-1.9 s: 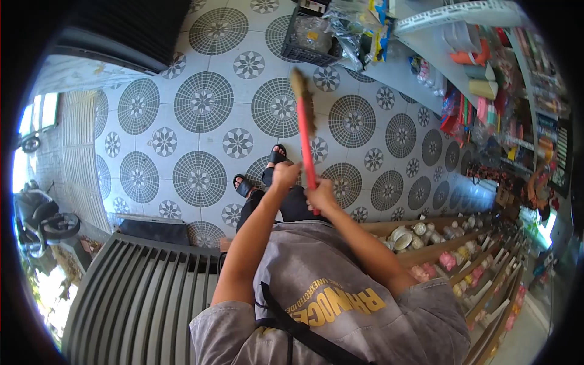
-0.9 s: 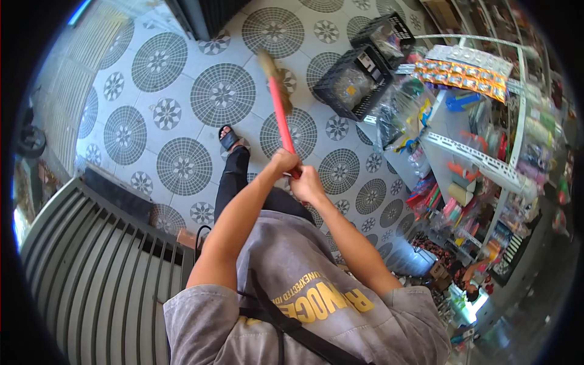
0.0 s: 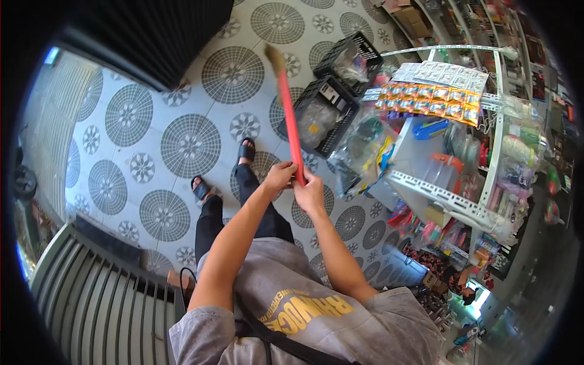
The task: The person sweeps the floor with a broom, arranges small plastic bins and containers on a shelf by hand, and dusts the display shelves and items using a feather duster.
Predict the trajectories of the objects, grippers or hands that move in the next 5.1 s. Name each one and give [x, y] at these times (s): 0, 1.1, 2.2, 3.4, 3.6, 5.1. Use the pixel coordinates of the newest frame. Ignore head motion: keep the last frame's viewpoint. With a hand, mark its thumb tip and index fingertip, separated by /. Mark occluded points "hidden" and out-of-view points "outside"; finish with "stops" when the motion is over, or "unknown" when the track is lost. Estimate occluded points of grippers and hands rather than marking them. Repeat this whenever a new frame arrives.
straw broom with red handle: [287, 108] [203, 144] [123, 206] [71, 170] [60, 165] [69, 254]
left hand: [297, 163]/[299, 168] [244, 183]/[248, 190] [168, 219]/[171, 219] [91, 146]/[93, 153] [84, 159]/[88, 163] [78, 242]/[82, 244]
right hand: [297, 177]/[297, 166] [248, 206]/[246, 191] [174, 242]/[167, 231] [90, 163]/[93, 156] [90, 180]/[86, 166] [82, 248]/[77, 241]

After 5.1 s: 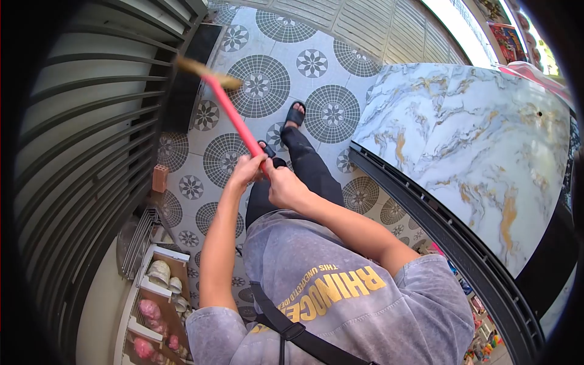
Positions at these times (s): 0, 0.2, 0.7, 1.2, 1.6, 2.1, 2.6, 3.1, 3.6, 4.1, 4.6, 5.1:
straw broom with red handle: [229, 109] [211, 147] [284, 68] [310, 25] [268, 84] [360, 18] [371, 90] [376, 15] [367, 75] [383, 3] [392, 33] [431, 35]
left hand: [265, 154]/[264, 164] [250, 163]/[252, 171] [317, 85]/[316, 96] [331, 65]/[332, 76] [294, 94]/[301, 101] [364, 63]/[364, 72] [359, 122]/[344, 123] [347, 49]/[335, 53] [327, 104]/[320, 103] [357, 49]/[351, 48] [372, 61]/[360, 60] [415, 58]/[402, 57]
right hand: [275, 185]/[271, 161] [268, 184]/[261, 171] [334, 97]/[326, 86] [347, 91]/[342, 81] [320, 99]/[317, 98] [370, 77]/[370, 75] [350, 102]/[345, 105] [342, 38]/[339, 44] [324, 75]/[327, 86] [352, 40]/[354, 43] [371, 46]/[372, 51] [410, 45]/[414, 51]

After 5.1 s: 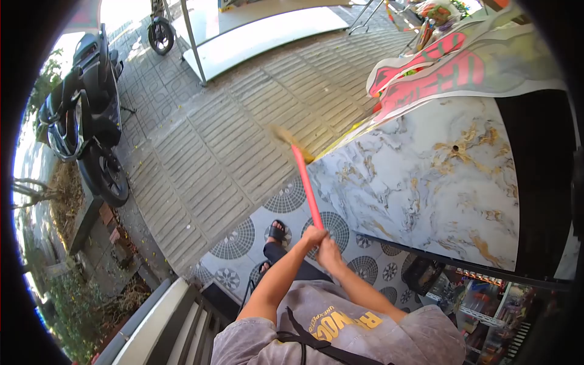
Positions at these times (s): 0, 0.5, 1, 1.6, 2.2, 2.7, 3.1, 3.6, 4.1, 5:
straw broom with red handle: [306, 180] [261, 179] [262, 196] [208, 219] [163, 283] [199, 217] [218, 223] [252, 216] [228, 222] [309, 313]
left hand: [327, 229]/[321, 235] [307, 221]/[297, 226] [272, 244]/[267, 243] [218, 275]/[216, 273] [186, 270]/[194, 271] [233, 252]/[236, 255] [245, 253]/[247, 258] [259, 252]/[260, 257] [251, 255]/[250, 260] [295, 325]/[291, 321]
right hand: [319, 246]/[323, 239] [309, 238]/[310, 232] [313, 237]/[316, 230] [247, 258]/[252, 252] [198, 288]/[198, 283] [229, 282]/[235, 274] [236, 274]/[240, 272] [248, 264]/[256, 262] [248, 288]/[252, 281] [299, 351]/[301, 351]

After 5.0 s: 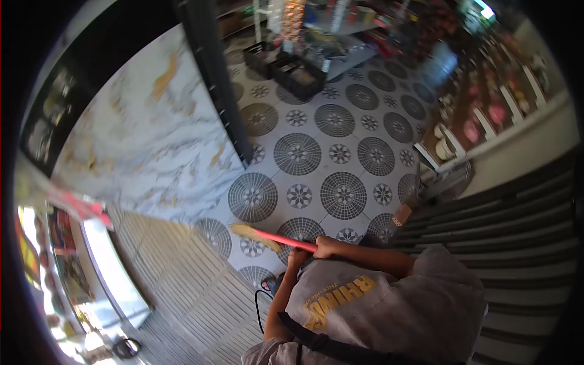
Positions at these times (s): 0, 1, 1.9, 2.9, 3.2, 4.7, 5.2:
straw broom with red handle: [278, 239] [430, 182] [460, 168] [456, 160] [456, 160] hidden hidden
left hand: [305, 247]/[304, 249] [413, 166]/[410, 164] [482, 140]/[485, 140] [418, 94]/[413, 91] [396, 61]/[391, 55] [374, 46]/[367, 44] [359, 36]/[355, 34]
right hand: [314, 257]/[320, 251] [435, 205]/[436, 206] [481, 191]/[481, 193] [441, 113]/[446, 110] [429, 83]/[433, 81] [411, 70]/[412, 69] [398, 51]/[399, 50]

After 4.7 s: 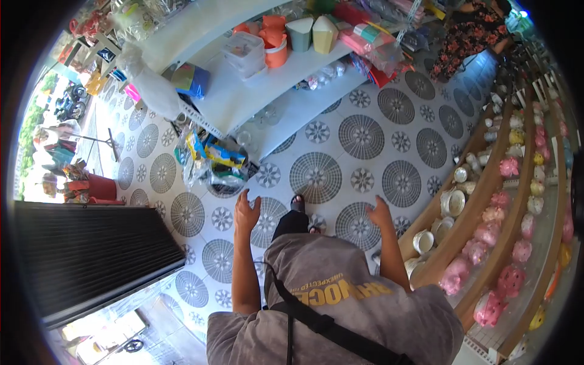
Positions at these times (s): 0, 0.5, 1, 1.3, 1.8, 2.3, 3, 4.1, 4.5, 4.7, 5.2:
stack of clear plastic containers: [245, 56] [245, 56] [245, 56] [245, 56] [245, 56] [245, 56] [245, 56] [223, 69] [211, 75] stops
left hand: [258, 198]/[247, 189] [260, 132]/[252, 128] [247, 96]/[229, 95] [243, 100]/[227, 99] [244, 98]/[227, 99] [244, 98]/[227, 100] [245, 63]/[226, 64] [239, 80]/[225, 83] [230, 84]/[211, 90] [247, 84]/[222, 87] [274, 68]/[250, 62]
right hand: [366, 207]/[377, 195] [359, 146]/[367, 134] [325, 62]/[327, 56] [296, 56]/[296, 55] [292, 63]/[294, 62] [291, 65]/[292, 63] [261, 51]/[258, 38] [250, 83]/[250, 75] [249, 86]/[243, 77] [276, 65]/[275, 58] [270, 64]/[272, 45]

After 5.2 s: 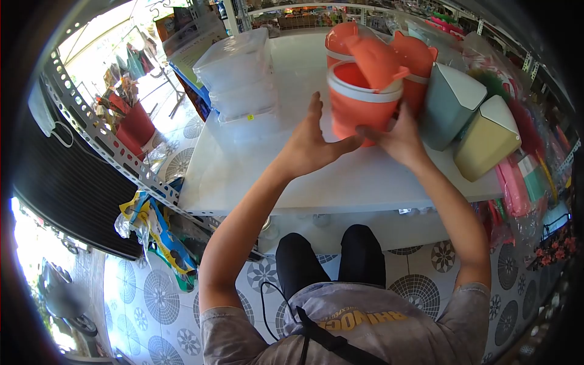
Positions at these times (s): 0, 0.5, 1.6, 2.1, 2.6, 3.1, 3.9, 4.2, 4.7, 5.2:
orange mini bin with tilted lid: [364, 97] [305, 76] [292, 61] [292, 61] [292, 61] [303, 55] [311, 57] stops
orange mini bin with gray swing flap: [343, 44] [343, 44] [346, 58] [354, 65] [358, 52] stops
gray-green bin with white lid: [450, 107] [450, 107] [450, 107] [450, 107] [450, 107] [450, 107] [442, 115] [362, 96] [306, 75] [304, 74]
left hand: [358, 141]/[318, 95] [312, 133]/[276, 98] [299, 140]/[284, 104] [295, 139]/[285, 104] [297, 141]/[286, 106] [298, 143]/[288, 107] [308, 149]/[301, 116] [304, 140]/[296, 110] [292, 130]/[280, 104] [295, 134]/[291, 108]
right hand: [360, 128]/[387, 89] [309, 107]/[329, 74] [329, 15]/[360, 2] [332, 36]/[356, 24] [304, 59]/[314, 48] [312, 75]/[318, 67] [449, 112]/[450, 74] [373, 98]/[371, 52] [308, 57]/[320, 13] [396, 58]/[421, 37]

